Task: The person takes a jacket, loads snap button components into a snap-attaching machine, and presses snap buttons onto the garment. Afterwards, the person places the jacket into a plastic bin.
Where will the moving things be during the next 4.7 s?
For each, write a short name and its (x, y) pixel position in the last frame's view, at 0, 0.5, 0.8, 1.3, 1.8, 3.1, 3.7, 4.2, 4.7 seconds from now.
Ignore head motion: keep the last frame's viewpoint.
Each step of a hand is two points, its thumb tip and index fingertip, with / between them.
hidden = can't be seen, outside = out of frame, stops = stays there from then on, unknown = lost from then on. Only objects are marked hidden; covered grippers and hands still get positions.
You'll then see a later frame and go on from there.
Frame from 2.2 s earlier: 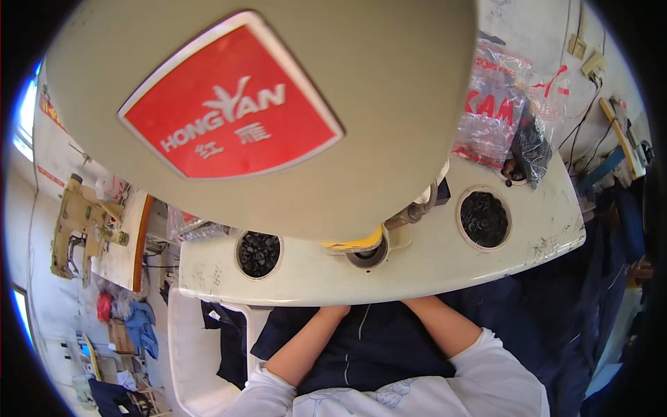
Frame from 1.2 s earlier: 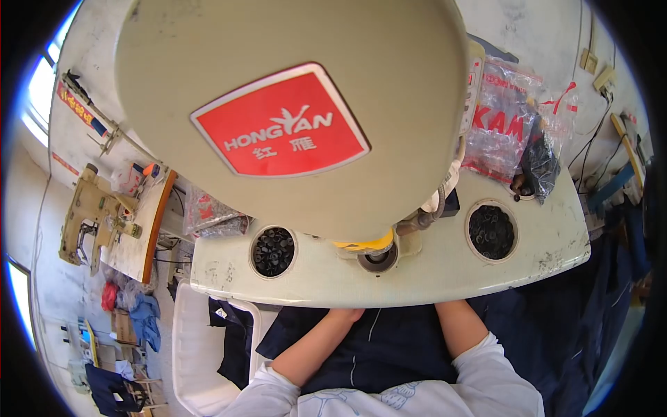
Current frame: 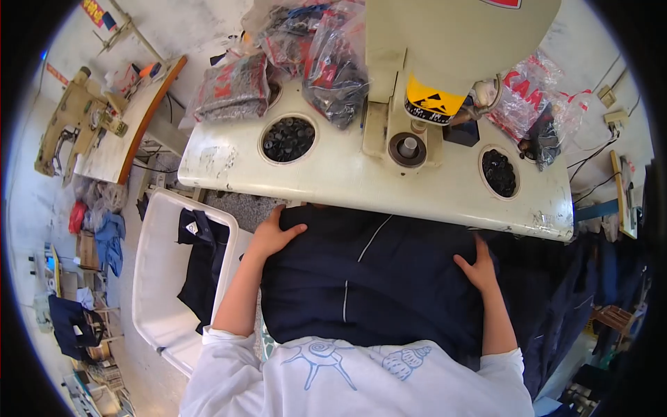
navy blue jacket: (375, 279) (379, 282) (387, 273) (387, 273) (387, 273) (378, 280) (369, 280) (384, 273) (401, 239)
left hand: (302, 226)/(281, 207) (230, 226)/(229, 222) (261, 203)/(257, 200) (295, 142)/(292, 138) (288, 136)/(286, 135) (375, 252)/(352, 233) (352, 260)/(348, 258) (365, 215)/(363, 220) (394, 137)/(386, 140)
right hand: (454, 256)/(472, 235) (445, 259)/(460, 240) (530, 167)/(530, 159) (526, 157)/(528, 157) (526, 157)/(525, 154) (447, 132)/(436, 130) (395, 228)/(387, 207) (412, 207)/(409, 204) (432, 139)/(429, 141)

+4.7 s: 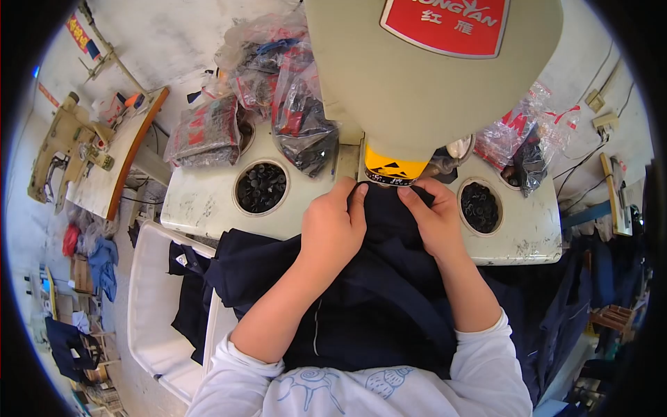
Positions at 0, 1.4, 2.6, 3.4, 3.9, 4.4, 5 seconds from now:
navy blue jacket: (370, 292) (353, 305) (364, 308) (364, 308) (298, 307) (340, 321) (381, 307)
left hand: (360, 190)/(354, 193) (274, 186)/(272, 178) (377, 195)/(376, 181) (301, 288)/(298, 269) (351, 347)/(360, 331) (278, 262)/(281, 258) (360, 225)/(358, 231)
right hand: (401, 189)/(399, 190) (394, 235)/(399, 224) (484, 198)/(483, 188) (406, 184)/(394, 176) (377, 329)/(373, 296) (444, 286)/(457, 292) (391, 230)/(396, 227)

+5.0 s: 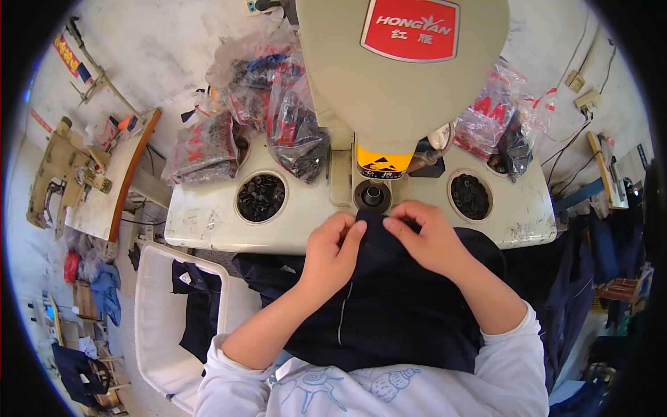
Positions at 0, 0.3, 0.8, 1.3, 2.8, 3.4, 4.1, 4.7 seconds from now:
navy blue jacket: (386, 297) (379, 281) (379, 276) (379, 279) (379, 288) (372, 290) (377, 280) (376, 272)
left hand: (358, 221)/(357, 227) (361, 184)/(358, 191) (360, 188)/(356, 197) (360, 188)/(357, 196) (366, 185)/(360, 182) (328, 182)/(330, 193) (349, 188)/(341, 184) (351, 173)/(342, 172)
right hand: (387, 223)/(392, 220) (390, 187)/(393, 188) (387, 192)/(390, 194) (387, 192)/(389, 195) (444, 181)/(440, 174) (390, 176)/(379, 175) (394, 202)/(402, 206) (392, 186)/(396, 194)

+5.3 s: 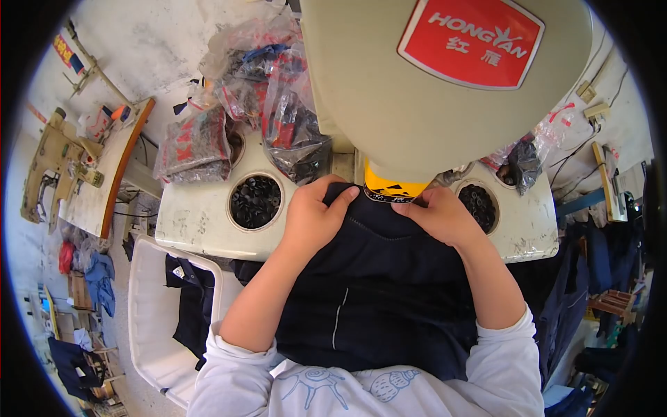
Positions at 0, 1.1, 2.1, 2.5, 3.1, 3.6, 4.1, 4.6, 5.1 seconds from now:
navy blue jacket: (375, 287) (381, 301) (381, 301) (381, 301) (373, 298) (358, 333) (328, 335) (365, 317) (363, 287)
left hand: (354, 189)/(346, 186) (270, 199)/(270, 196) (382, 211)/(384, 187) (380, 216)/(384, 186) (320, 208)/(306, 190) (190, 234)/(194, 242) (177, 255)/(162, 237) (361, 252)/(351, 248) (355, 196)/(343, 192)
right hand: (395, 206)/(401, 206) (472, 208)/(474, 201) (421, 200)/(417, 196) (408, 197)/(401, 196) (402, 194)/(393, 186) (421, 326)/(422, 313) (394, 307)/(401, 309) (407, 256)/(408, 258) (394, 204)/(395, 193)

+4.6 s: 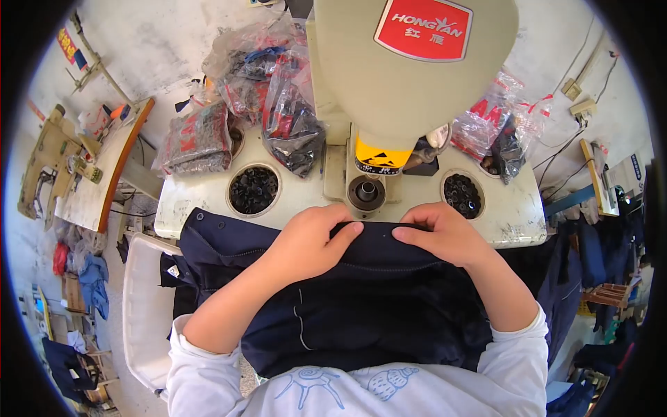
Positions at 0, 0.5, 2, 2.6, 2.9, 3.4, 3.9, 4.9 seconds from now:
navy blue jacket: (360, 297) (356, 268) (355, 300) (355, 300) (355, 300) (355, 300) (367, 314) (357, 312)
left hand: (354, 226)/(344, 224) (347, 179)/(336, 176) (269, 191)/(268, 186) (285, 176)/(286, 171) (367, 188)/(364, 174) (324, 207)/(320, 198) (358, 273)/(346, 269) (350, 261)/(339, 254)
right hand: (396, 230)/(398, 233) (383, 184)/(384, 176) (441, 201)/(442, 193) (463, 193)/(467, 190) (455, 183)/(454, 177) (387, 171)/(377, 168) (406, 244)/(404, 228) (392, 255)/(393, 254)

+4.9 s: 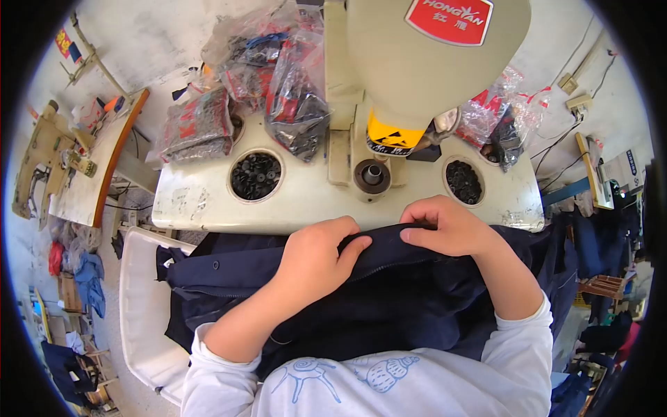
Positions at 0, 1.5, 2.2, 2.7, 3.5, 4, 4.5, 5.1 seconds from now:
navy blue jacket: (365, 297) (368, 255) (371, 283) (371, 283) (371, 283) (392, 286) (417, 292) (391, 295)
left hand: (360, 243)/(348, 237) (360, 161)/(342, 167) (272, 179)/(272, 175) (299, 164)/(299, 159) (336, 163)/(333, 157) (386, 234)/(380, 220) (358, 272)/(351, 270) (405, 213)/(401, 217)
right hand: (401, 237)/(401, 236) (385, 173)/(388, 168) (464, 189)/(467, 180) (462, 183)/(465, 181) (391, 158)/(382, 158) (488, 190)/(483, 179) (504, 243)/(498, 242) (425, 211)/(426, 208)

